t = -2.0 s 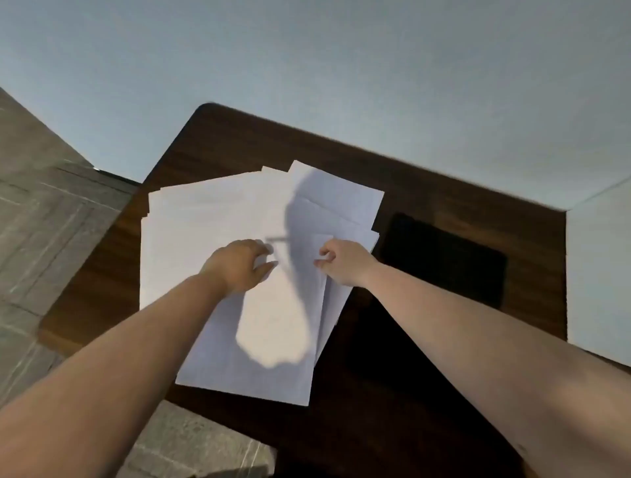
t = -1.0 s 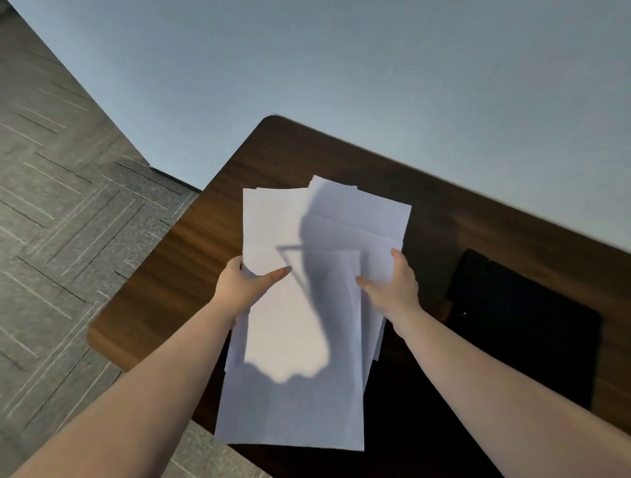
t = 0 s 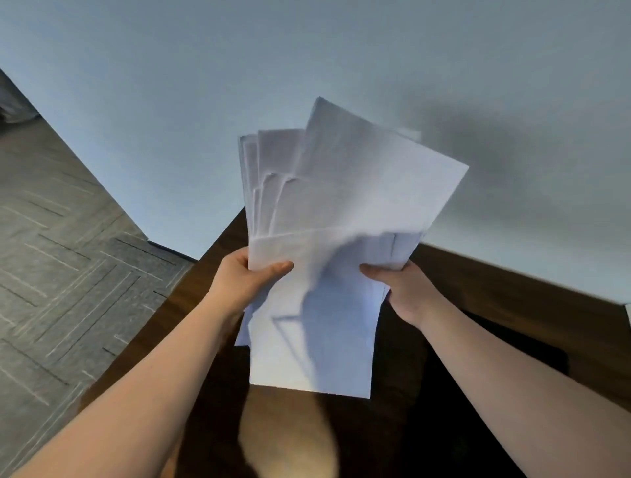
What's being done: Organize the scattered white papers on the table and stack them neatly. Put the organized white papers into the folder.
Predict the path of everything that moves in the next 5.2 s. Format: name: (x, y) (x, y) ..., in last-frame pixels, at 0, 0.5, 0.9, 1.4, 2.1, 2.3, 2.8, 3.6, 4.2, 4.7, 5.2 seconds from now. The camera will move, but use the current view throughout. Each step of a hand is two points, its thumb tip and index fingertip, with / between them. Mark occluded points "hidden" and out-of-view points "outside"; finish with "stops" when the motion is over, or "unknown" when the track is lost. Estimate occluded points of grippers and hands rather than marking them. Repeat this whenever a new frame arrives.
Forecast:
stack of white papers: (325, 251) (320, 212) (320, 271) (315, 259) (321, 272) (319, 258) (327, 259) (509, 389) (531, 397) (535, 399) (554, 409)
black clip folder: (488, 404) (488, 404) (488, 404) (488, 404) (488, 404) (488, 404) (488, 404) (488, 404) (495, 400) (459, 366) (433, 356)
left hand: (291, 264)/(285, 255) (270, 244)/(265, 232) (283, 258)/(277, 244) (242, 210)/(256, 223) (298, 262)/(286, 252) (272, 231)/(275, 233) (298, 247)/(292, 244) (417, 349)/(391, 348) (431, 362)/(407, 356) (418, 352)/(403, 325) (480, 372)/(434, 321)
right hand: (361, 269)/(358, 255) (353, 260)/(360, 230) (353, 260)/(360, 244) (344, 261)/(359, 230) (353, 284)/(354, 265) (348, 269)/(352, 248) (357, 257)/(362, 251) (541, 366)/(544, 363) (573, 381)/(577, 378) (570, 381)/(574, 383) (593, 387)/(595, 386)

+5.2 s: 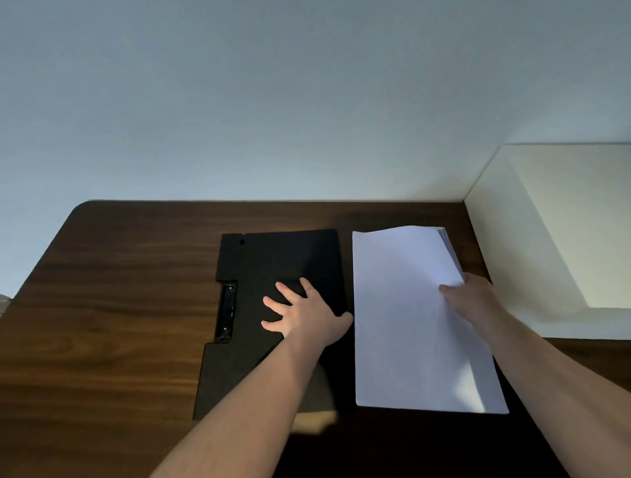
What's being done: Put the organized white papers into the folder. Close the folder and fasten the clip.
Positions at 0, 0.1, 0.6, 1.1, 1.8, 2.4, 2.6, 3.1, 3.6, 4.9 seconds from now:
stack of white papers: (417, 318) (418, 318) (409, 307) (295, 295) (264, 282) (249, 271) (249, 269) (231, 266) (236, 267) (249, 276)
black clip folder: (276, 320) (273, 319) (254, 302) (169, 307) (189, 304) (189, 304) (188, 299) (184, 299) (187, 297) (189, 304)
left hand: (347, 312)/(299, 278) (346, 316)/(297, 279) (288, 275)/(301, 230) (76, 242)/(74, 216) (237, 280)/(205, 280) (206, 269)/(201, 287) (207, 266)/(199, 285) (210, 268)/(200, 286) (219, 270)/(206, 284) (126, 291)/(57, 315)
right hand: (441, 285)/(447, 283) (441, 286)/(447, 281) (422, 278)/(431, 274) (334, 261)/(346, 254) (315, 258)/(323, 254) (301, 252)/(305, 247) (299, 250)/(303, 246) (288, 250)/(288, 247) (288, 253)/(292, 243) (327, 253)/(327, 260)

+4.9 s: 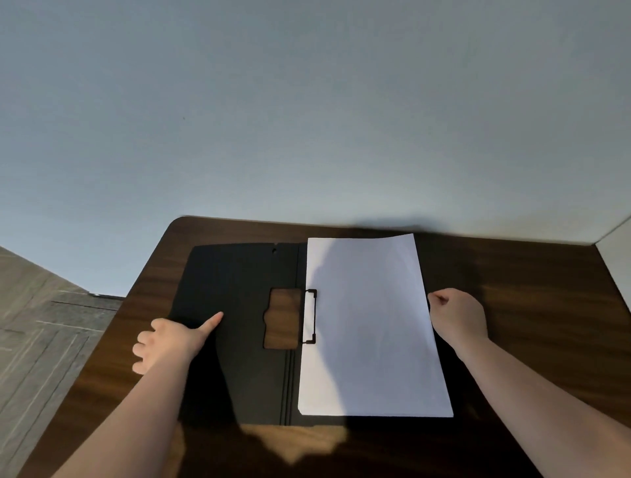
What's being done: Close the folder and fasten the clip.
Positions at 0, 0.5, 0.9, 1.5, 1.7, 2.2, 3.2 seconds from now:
black clip folder: (281, 333) (294, 327) (299, 311) (396, 328) (392, 328) (449, 324) (545, 329)
left hand: (223, 314)/(158, 332) (201, 300)/(158, 307) (253, 236)/(234, 255) (350, 302)/(333, 296) (339, 323)/(322, 311) (395, 329)/(383, 302) (484, 313)/(475, 300)
right hand: (435, 294)/(431, 301) (442, 306)/(436, 302) (449, 312)/(447, 303) (464, 303)/(468, 292) (457, 332)/(462, 305) (495, 330)/(496, 305) (599, 324)/(601, 309)

